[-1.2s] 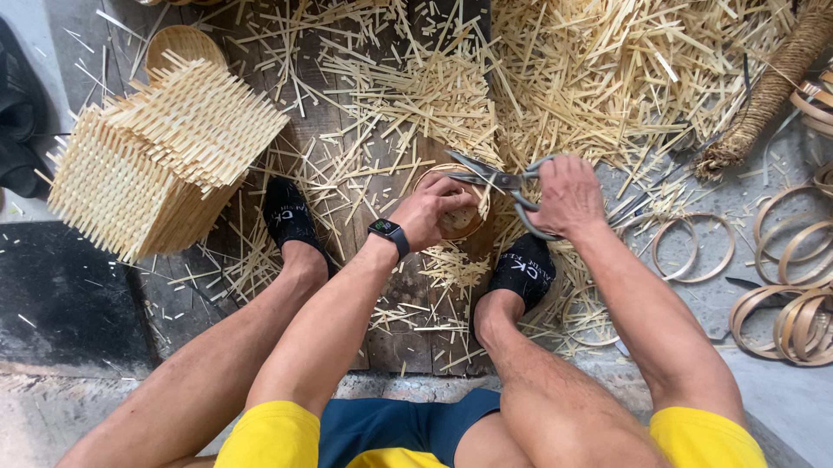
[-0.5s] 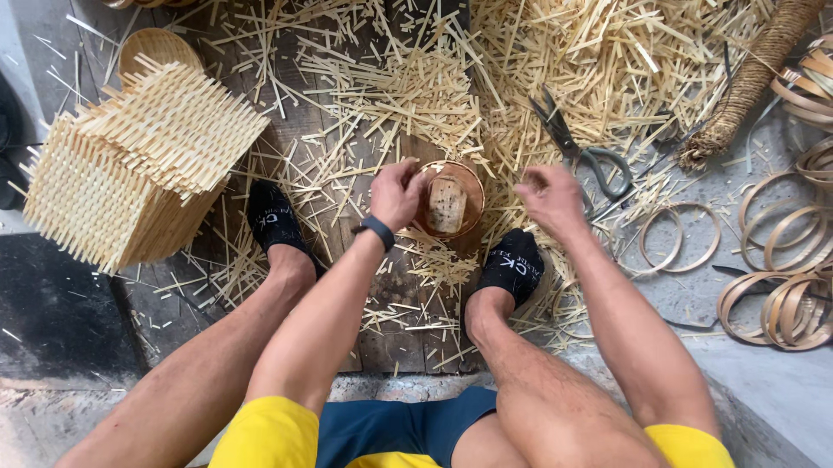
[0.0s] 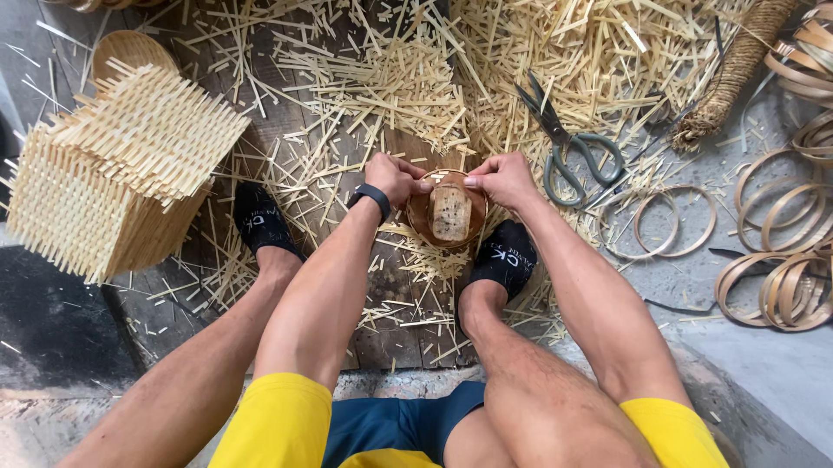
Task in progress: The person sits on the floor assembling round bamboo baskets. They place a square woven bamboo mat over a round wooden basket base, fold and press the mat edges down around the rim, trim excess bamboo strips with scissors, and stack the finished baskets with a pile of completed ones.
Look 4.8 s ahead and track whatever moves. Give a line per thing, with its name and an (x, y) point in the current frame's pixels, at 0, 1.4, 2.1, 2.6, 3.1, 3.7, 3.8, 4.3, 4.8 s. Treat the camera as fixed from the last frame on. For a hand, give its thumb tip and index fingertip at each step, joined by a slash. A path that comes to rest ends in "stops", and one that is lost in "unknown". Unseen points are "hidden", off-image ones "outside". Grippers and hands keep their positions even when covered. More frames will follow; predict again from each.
round wooden mold with handle: (448, 211) (439, 202) (443, 198) (465, 209) (467, 208) (416, 177) (417, 176) hidden hidden
round woven bamboo basket: (446, 209) (439, 201) (410, 188) (408, 194) outside outside outside hidden hidden
square woven bamboo mat: (159, 131) (159, 131) (159, 131) (159, 131) (159, 131) (159, 131) (136, 108) (390, 168) (418, 189)
left hand: (428, 185)/(419, 177) (414, 218)/(417, 207) (381, 143)/(386, 155) (371, 173)/(380, 163) (361, 64)/(359, 61) (215, 118)/(205, 93) (188, 131)/(178, 116) (374, 216)/(387, 196) (381, 190)/(371, 185)
right hand: (465, 182)/(469, 177) (465, 220)/(461, 223) (448, 215)/(444, 207) (479, 213)/(473, 221) (476, 207)/(468, 210) (442, 180)/(437, 172) (454, 173)/(446, 176) (486, 162)/(456, 173) (461, 186)/(463, 180)

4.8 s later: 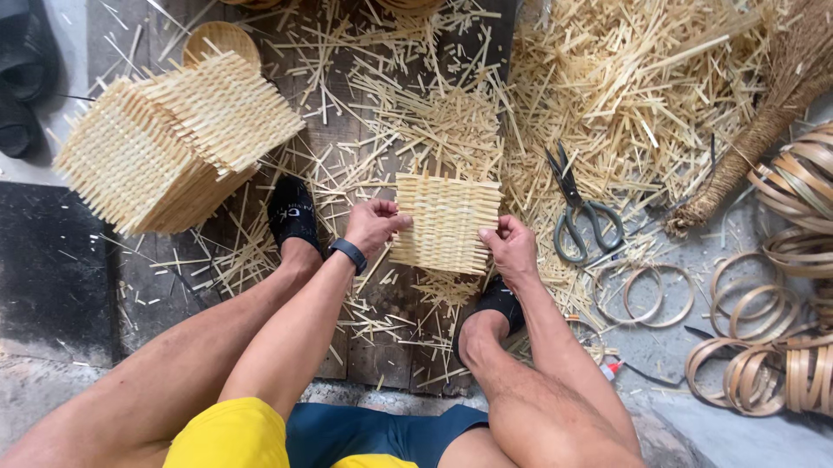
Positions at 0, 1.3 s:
square woven bamboo mat: (445, 224) (468, 260)
left hand: (409, 218)/(400, 211) (553, 284)/(562, 258)
right hand: (482, 230)/(485, 225) (604, 298)/(604, 276)

